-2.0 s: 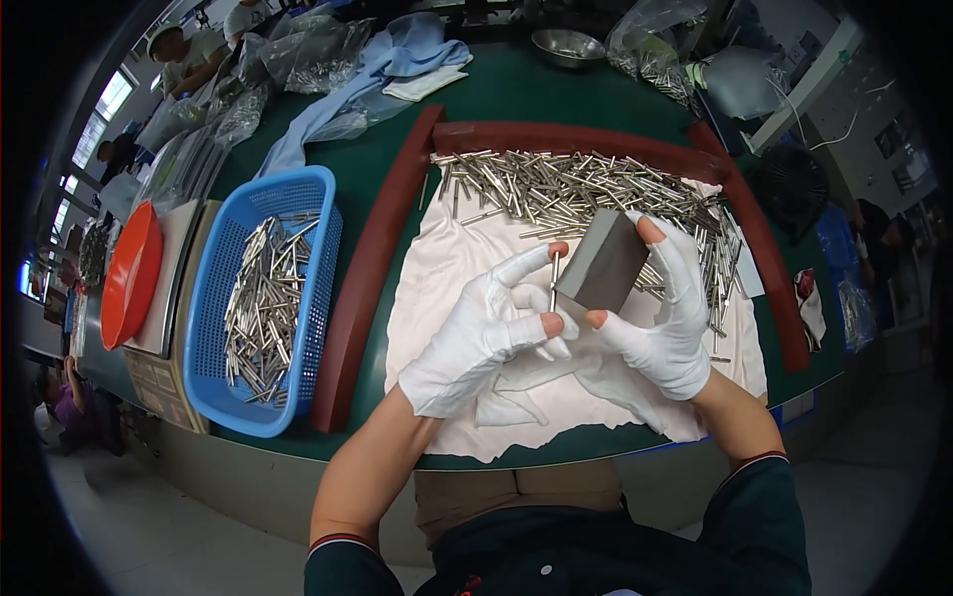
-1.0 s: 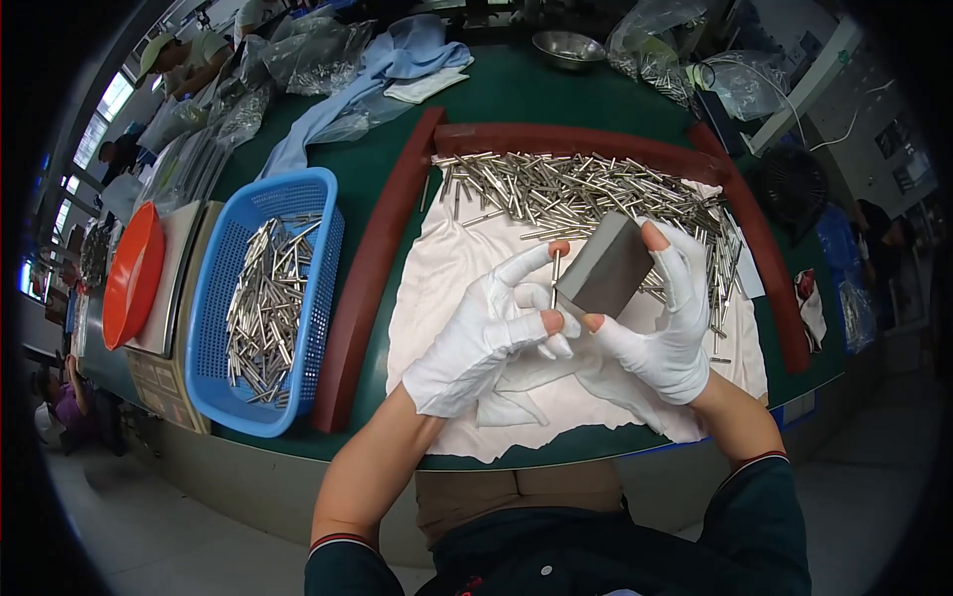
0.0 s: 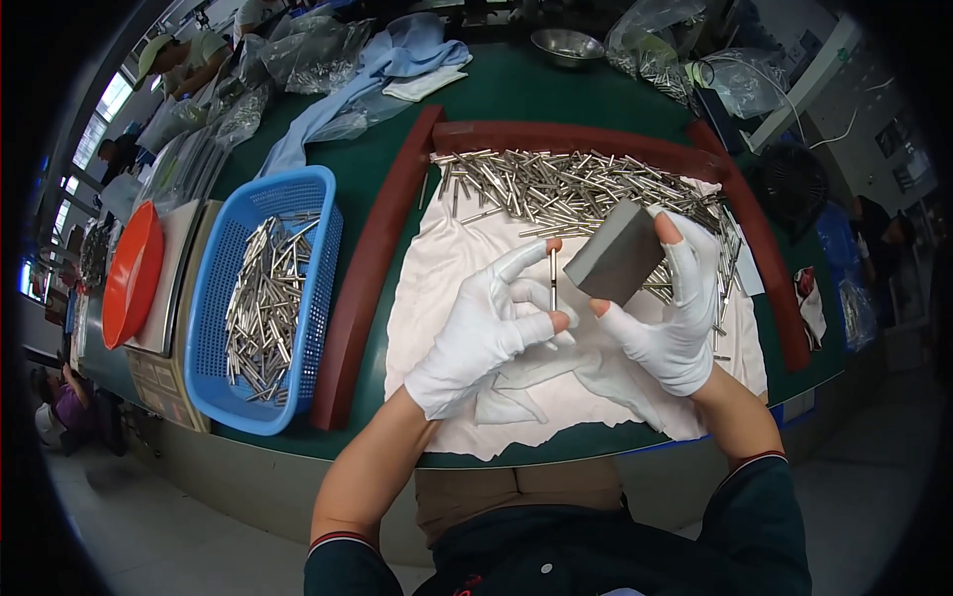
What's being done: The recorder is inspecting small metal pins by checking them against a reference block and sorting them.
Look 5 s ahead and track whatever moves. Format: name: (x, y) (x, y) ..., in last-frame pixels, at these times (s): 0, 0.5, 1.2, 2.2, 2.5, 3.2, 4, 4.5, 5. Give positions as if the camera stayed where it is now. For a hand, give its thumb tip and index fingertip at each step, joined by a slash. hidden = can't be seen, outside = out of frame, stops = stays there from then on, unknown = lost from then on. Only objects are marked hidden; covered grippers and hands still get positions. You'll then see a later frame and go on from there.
gray rectangular reference block: (615, 255) (594, 264) (589, 274) (588, 274) (588, 274) (583, 276) (583, 267) (583, 268) (597, 262)
small metal pin: (552, 279) (552, 286) (554, 318) (552, 316) (551, 293) (548, 285) (544, 283) (545, 292) (538, 285)
left hand: (563, 321)/(548, 249) (561, 332)/(547, 254) (559, 343)/(557, 275) (561, 342)/(553, 277) (557, 338)/(548, 270) (562, 336)/(547, 270) (553, 329)/(538, 260) (547, 335)/(539, 270) (551, 326)/(533, 254)
right hand: (598, 304)/(653, 217) (591, 311)/(621, 218) (595, 322)/(598, 227) (590, 322)/(607, 239) (590, 320)/(603, 237) (585, 320)/(598, 240) (582, 313)/(610, 224) (584, 319)/(598, 228) (589, 307)/(617, 221)

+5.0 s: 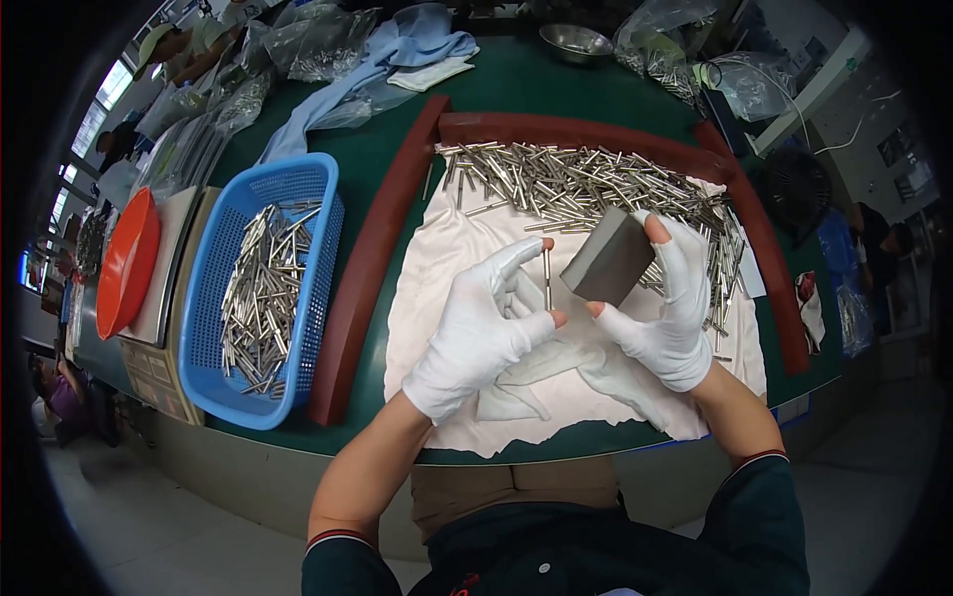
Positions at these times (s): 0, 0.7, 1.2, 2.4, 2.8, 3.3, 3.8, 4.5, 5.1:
left hand: (559, 322)/(542, 247) (569, 325)/(548, 250) (570, 329)/(550, 249) (569, 325)/(563, 256) (571, 326)/(566, 256) (568, 329)/(561, 253) stops
right hand: (597, 304)/(631, 217) (598, 303)/(646, 221) (598, 303)/(634, 224) (600, 302)/(651, 217) (601, 302)/(654, 213) (598, 304)/(636, 220) (601, 309)/(637, 214) (601, 310)/(628, 220) (606, 308)/(625, 223)

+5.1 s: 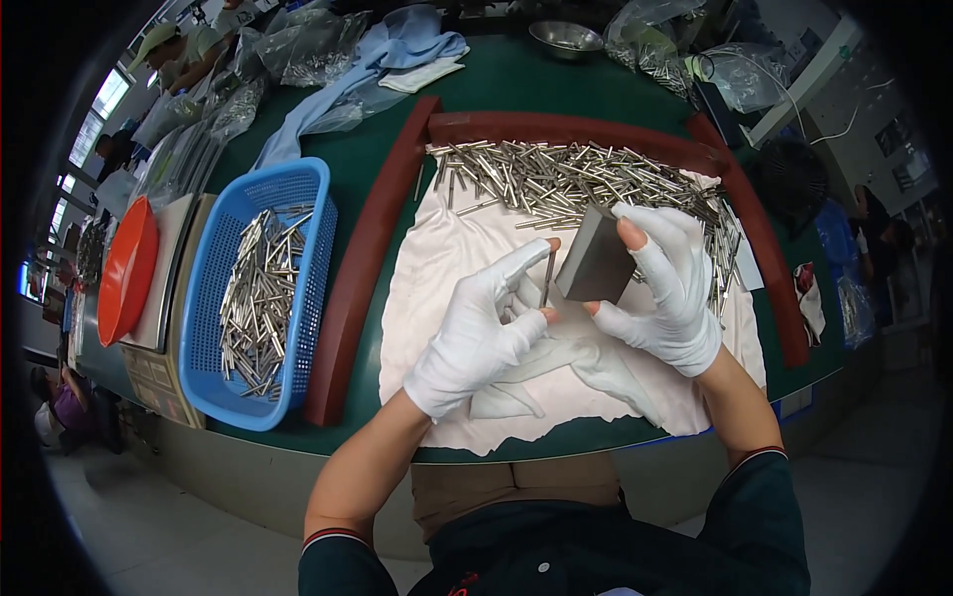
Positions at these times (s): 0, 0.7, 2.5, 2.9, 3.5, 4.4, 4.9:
gray rectangular reference block: (597, 256) (587, 262) (587, 261) (604, 255) (599, 255) (611, 241) (606, 245)
left hand: (542, 321)/(545, 250) (545, 323)/(543, 248) (562, 324)/(539, 250) (562, 317)/(534, 249) (564, 317)/(537, 247) (558, 314)/(543, 240) (549, 308)/(549, 249)
right hand: (596, 304)/(609, 218) (592, 309)/(604, 225) (593, 304)/(615, 220) (595, 298)/(623, 214) (593, 302)/(614, 227) (600, 291)/(636, 194) (593, 294)/(622, 201)

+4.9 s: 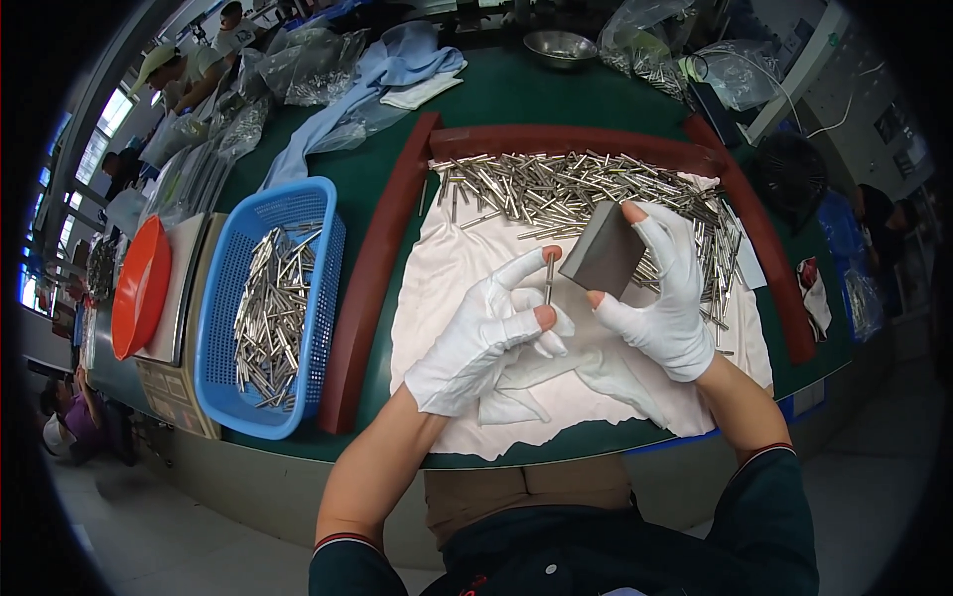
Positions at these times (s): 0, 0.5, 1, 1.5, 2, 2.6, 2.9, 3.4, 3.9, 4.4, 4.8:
gray rectangular reference block: (605, 252) (620, 244) (656, 222) (642, 217) (650, 217) (645, 215) (678, 198) (669, 196) (628, 233) (595, 257) (594, 261)
small metal pin: hidden hidden hidden hidden hidden hidden hidden hidden (533, 268) (547, 279) (550, 285)
left hand: (551, 315)/(551, 258) (549, 318)/(542, 256) (468, 257)/(471, 230) (454, 243)/(450, 246) (452, 255)/(444, 258) (276, 243)/(230, 229) (482, 253)/(487, 241) (509, 236)/(508, 227) (533, 288)/(530, 245) (548, 307)/(536, 252) (551, 313)/(540, 260)
right hand: (595, 301)/(617, 209) (609, 288)/(644, 196) (648, 254)/(682, 186) (638, 250)/(668, 182) (639, 252)/(672, 184) (629, 256)/(669, 176) (651, 229)/(707, 165) (641, 231)/(698, 164) (612, 277)/(654, 190) (588, 306)/(612, 211) (589, 309)/(608, 218)

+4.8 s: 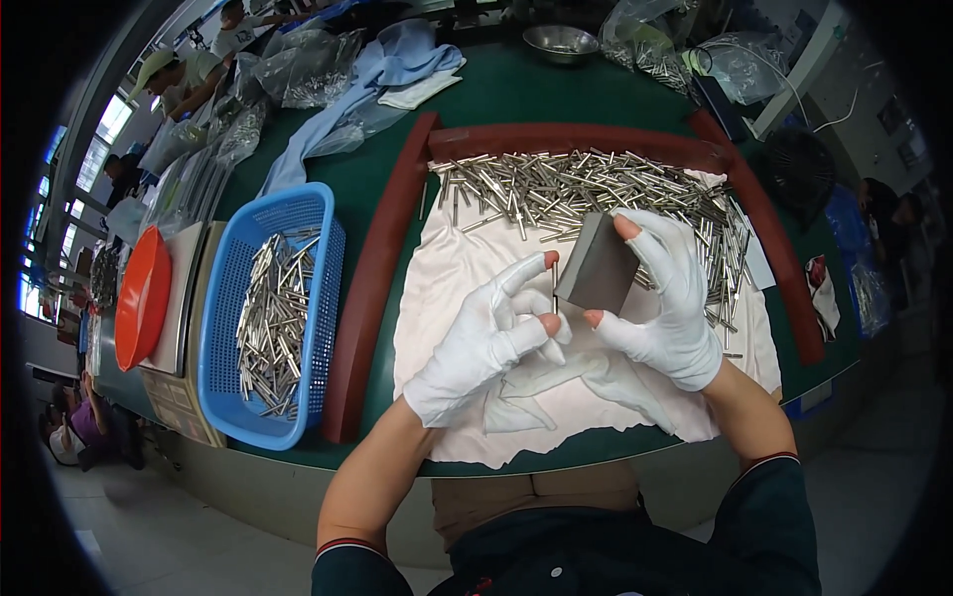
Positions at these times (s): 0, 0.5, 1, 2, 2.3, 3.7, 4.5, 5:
gray rectangular reference block: (599, 265) (598, 269) (599, 269) (600, 271) (602, 275) (591, 276) (588, 284) (630, 259)
small metal pin: (554, 289) (551, 295) (551, 299) (553, 302) (559, 314) (569, 334) (559, 339) (546, 296)
left hand: (555, 320)/(543, 263) (564, 336)/(549, 267) (563, 343)/(550, 273) (573, 350)/(569, 277) (578, 355)/(568, 281) (577, 366)/(577, 298) (572, 369)/(565, 292) (555, 346)/(537, 258)
right hand: (594, 313)/(613, 220) (597, 318)/(613, 218) (590, 324)/(616, 225) (588, 328)/(620, 222) (588, 328)/(621, 221) (582, 337)/(617, 228) (580, 343)/(611, 240) (610, 314)/(657, 213)

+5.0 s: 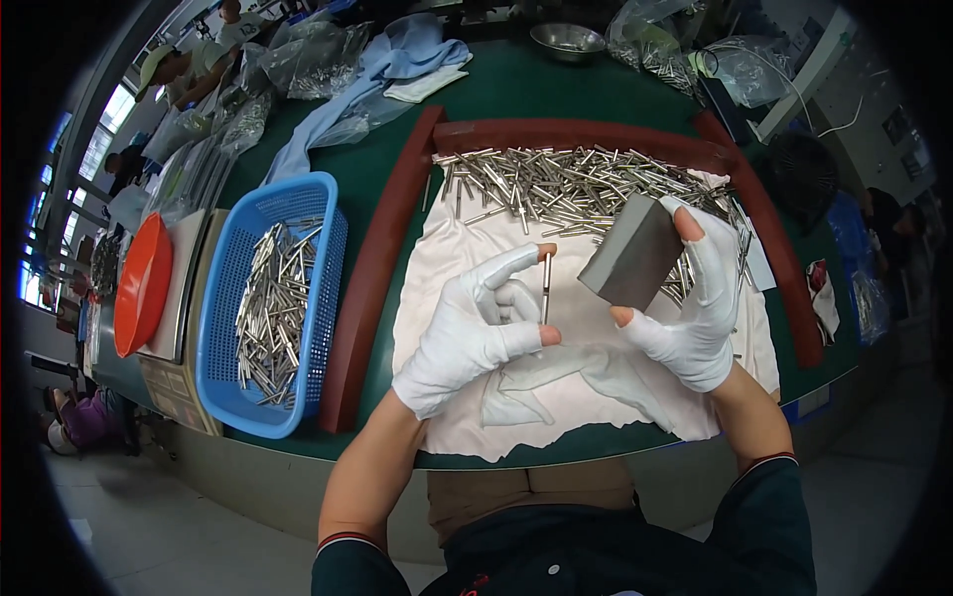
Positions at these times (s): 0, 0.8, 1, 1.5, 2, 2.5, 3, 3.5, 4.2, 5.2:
gray rectangular reference block: (631, 253) (589, 277) (596, 279) (591, 286) (624, 259) (607, 274) (592, 278) (593, 283) (589, 283) (595, 273)
small metal pin: (546, 289) (563, 332) (566, 334) (551, 309) (535, 284) (546, 287) (551, 287) (558, 331) (562, 339) (551, 288)
left hand: (555, 339)/(538, 251) (571, 350)/(557, 274) (571, 357)/(562, 280) (575, 359)/(562, 284) (552, 341)/(530, 252) (557, 340)/(540, 250) (568, 349)/(557, 270) (568, 359)/(559, 286) (568, 358)/(557, 278) (555, 340)/(552, 252)
right hand: (611, 309)/(660, 207) (583, 329)/(609, 237) (585, 332)/(615, 246) (582, 335)/(611, 262) (605, 313)/(645, 228) (591, 322)/(639, 250) (580, 331)/(615, 259) (582, 335)/(616, 257) (583, 338)/(615, 254) unknown

